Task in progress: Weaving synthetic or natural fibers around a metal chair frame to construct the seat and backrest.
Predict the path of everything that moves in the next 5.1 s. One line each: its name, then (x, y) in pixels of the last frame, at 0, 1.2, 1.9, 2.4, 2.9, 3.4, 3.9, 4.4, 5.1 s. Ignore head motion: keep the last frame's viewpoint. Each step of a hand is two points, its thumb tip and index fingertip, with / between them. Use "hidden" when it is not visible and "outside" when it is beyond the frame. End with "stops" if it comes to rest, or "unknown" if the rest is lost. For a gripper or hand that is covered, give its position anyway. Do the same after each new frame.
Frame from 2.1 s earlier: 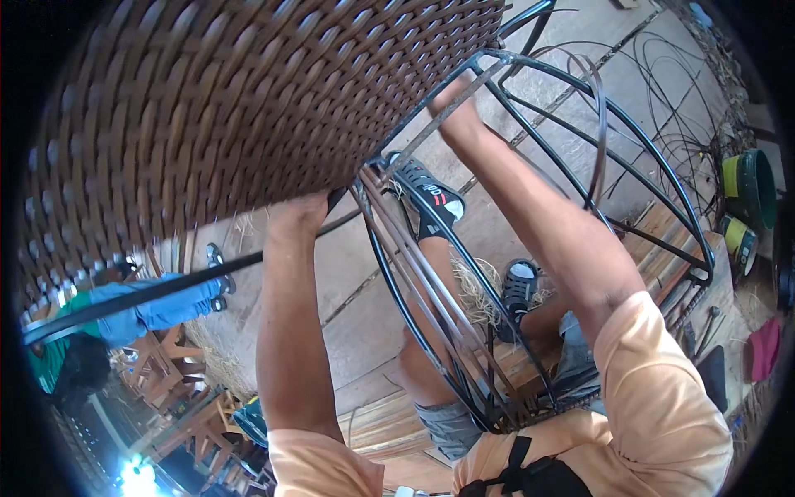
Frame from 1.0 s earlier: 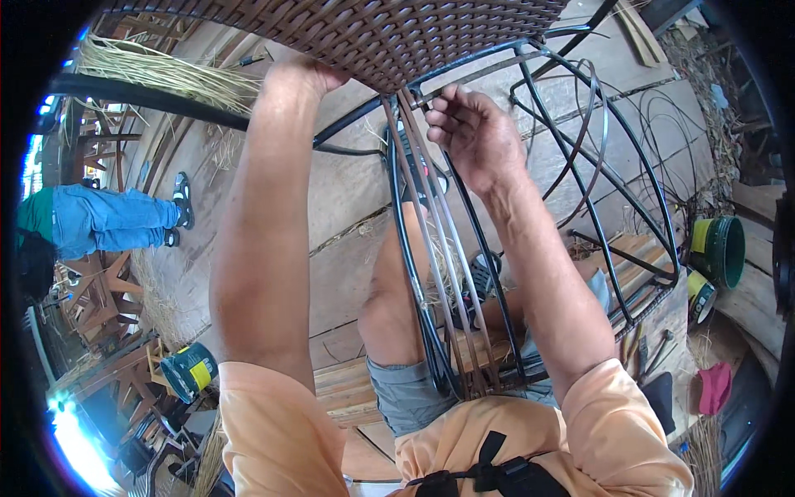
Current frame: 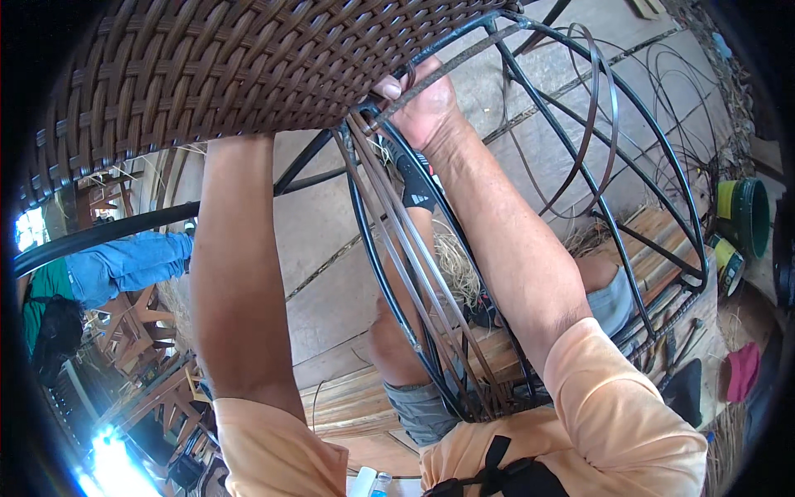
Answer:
metal chair frame with woven brown backrest: (391, 87) (417, 67) (431, 60) (420, 100) (425, 81) (437, 25) (389, 26) (373, 35) (407, 43)
long brown synthetic weaving strand: (416, 89) (362, 250) (468, 297) (504, 330) (493, 380) (453, 389) (421, 393) (482, 476) (473, 371)
left hand: (274, 38)/(286, 25) (315, 106)/(323, 102) (309, 109)/(310, 101) unknown
right hand: (406, 36)/(391, 41) (373, 300)/(363, 279) (474, 322)/(470, 324) (511, 346)/(503, 351) (501, 393)/(508, 390) (464, 408)/(467, 392) (443, 405)/(427, 395) (486, 482)/(474, 472) (496, 362)/(477, 351)

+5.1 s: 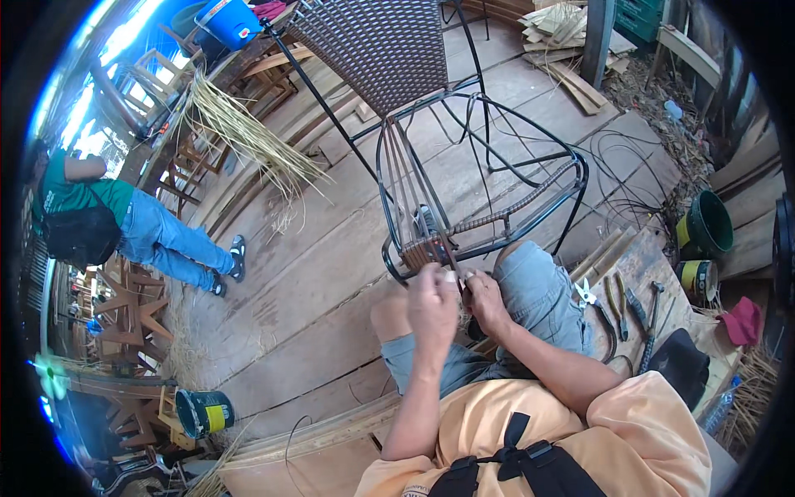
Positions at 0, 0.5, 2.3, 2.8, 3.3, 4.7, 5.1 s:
metal chair frame with woven brown backrest: (429, 109) (424, 111) (408, 100) (417, 102) (419, 97) (415, 97) (407, 99)
long brown synthetic weaving strand: (456, 273) (455, 270) (429, 270) (445, 270) (448, 297) (447, 282) (435, 297)
left hand: (446, 278)/(436, 269) (462, 273)/(450, 275) (278, 444)/(269, 442) (361, 139)/(360, 147) (332, 380)/(327, 382) (351, 224)/(345, 223) (359, 268)/(357, 267)
right hand: (472, 274)/(460, 281) (455, 282)/(450, 290) (438, 236)/(427, 225) (448, 238)/(447, 242) (440, 229)/(437, 225) (437, 218)/(445, 227) (437, 211)/(442, 223)

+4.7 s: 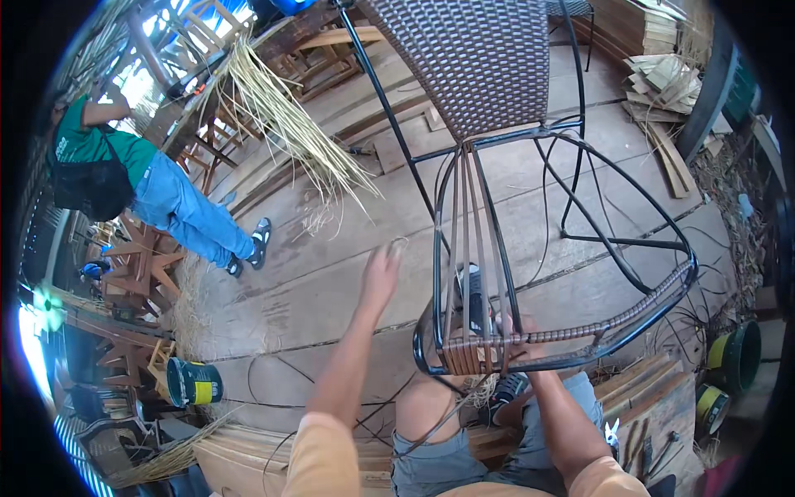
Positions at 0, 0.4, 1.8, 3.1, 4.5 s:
long brown synthetic weaving strand: (478, 388) (460, 392) (467, 398) (467, 398) (457, 405)
left hand: (385, 277)/(379, 270) (383, 321)/(382, 317) (353, 339)/(346, 336) (440, 187)/(441, 189) (443, 177)/(435, 163)
right hand: (493, 319)/(499, 328) (495, 309)/(496, 321) (473, 327)/(477, 324) (487, 321)/(489, 328) (492, 315)/(497, 331)

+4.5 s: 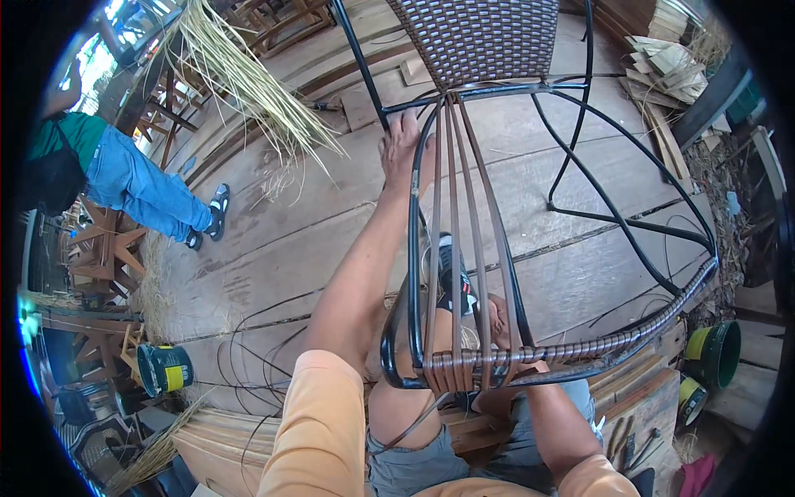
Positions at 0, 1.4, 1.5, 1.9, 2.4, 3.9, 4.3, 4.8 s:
metal chair frame with woven brown backrest: (503, 109) (512, 108) (502, 100) (595, 125) (592, 135) (595, 142) (583, 139) (586, 130)
long brown synthetic weaving strand: (437, 404) (475, 364) (477, 359) (495, 318) (502, 318) (488, 267) (490, 258) (486, 263)
left hand: (427, 137)/(418, 120) outside outside/(501, 495) (527, 358)/(535, 311) (527, 330)/(532, 278) (498, 306)/(514, 287) (506, 325)/(519, 261) (516, 325)/(517, 267)
right hand: (479, 303)/(483, 319) (482, 301)/(483, 302) (479, 297)/(480, 300) (504, 323)/(496, 325) (502, 336)/(494, 332) (492, 267)/(483, 270) (505, 246)/(491, 258) (505, 227)/(489, 249)

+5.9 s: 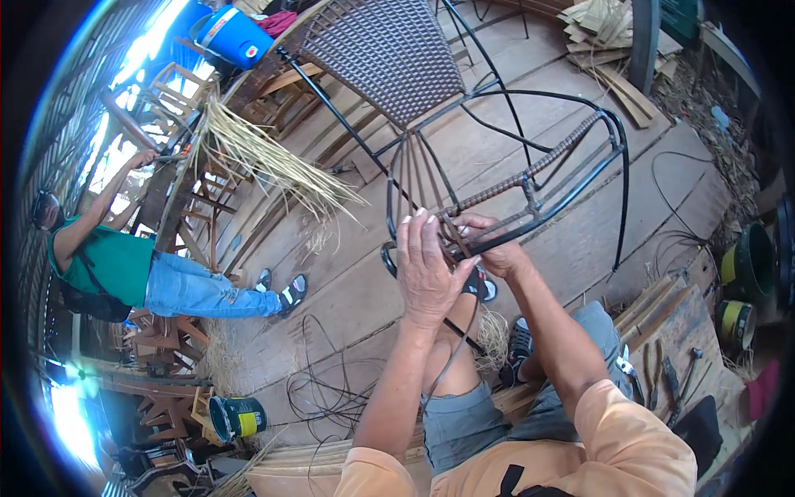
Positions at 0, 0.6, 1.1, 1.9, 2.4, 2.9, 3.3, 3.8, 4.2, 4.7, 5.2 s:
metal chair frame with woven brown backrest: (445, 122) (435, 124) (426, 130) (437, 127) (449, 131) (449, 131) (449, 131) (449, 131) (438, 130) stops
long brown synthetic weaving strand: (462, 242) (464, 273) (457, 284) (471, 252) (456, 263) (455, 255) (474, 255) (472, 253) (477, 247) (467, 260) (481, 250)
left hand: (479, 258)/(431, 219) (463, 246)/(441, 219) (474, 251)/(435, 208) (453, 266)/(440, 220) (469, 288)/(470, 277) outside/(219, 494) (425, 311)/(386, 283) (448, 258)/(411, 220) (465, 253)/(428, 213) (438, 301)/(429, 287) (345, 400)/(328, 389)
right hand: (460, 230)/(448, 226) (472, 247)/(468, 234) (485, 286)/(480, 290) (473, 261)/(475, 255) (469, 268)/(466, 257) (465, 259)/(467, 261) (477, 263)/(479, 276) (478, 262)/(484, 274) (480, 257)/(481, 262) (481, 259)/(481, 271) (486, 257)/(490, 277)

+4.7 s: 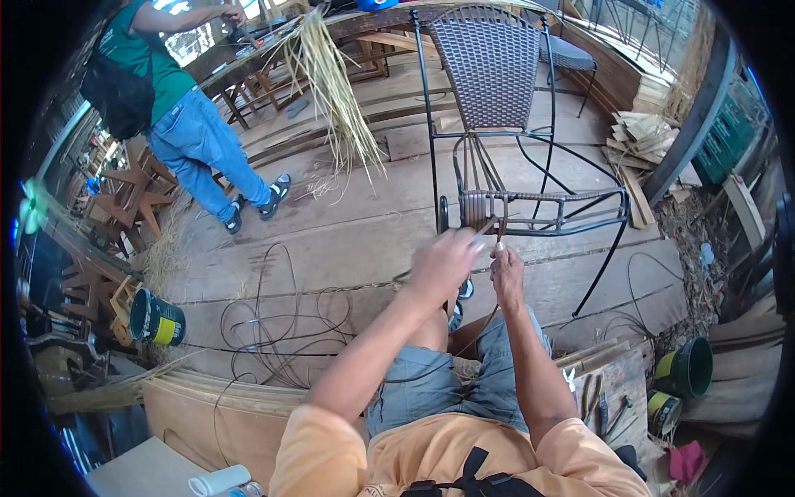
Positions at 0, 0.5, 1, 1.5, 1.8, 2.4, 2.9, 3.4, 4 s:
long brown synthetic weaving strand: (497, 236) (501, 239) (500, 229) (514, 240) (384, 272) (503, 240) (497, 242) (477, 239) (496, 241)
left hand: (474, 250)/(470, 237) (319, 324)/(307, 307) (404, 276)/(405, 272) (320, 283)/(314, 269) (529, 260)/(522, 262) (321, 314)/(314, 297) (465, 243)/(462, 233) (227, 373)/(218, 368) (482, 238)/(478, 232)
right hand: (499, 245)/(493, 257) (500, 247)/(493, 267) (512, 246)/(503, 261) (509, 244)/(498, 265) (515, 261)/(513, 259) (508, 247)/(497, 266) (495, 248)/(486, 269) (491, 249)/(480, 269) (499, 251)/(489, 270)

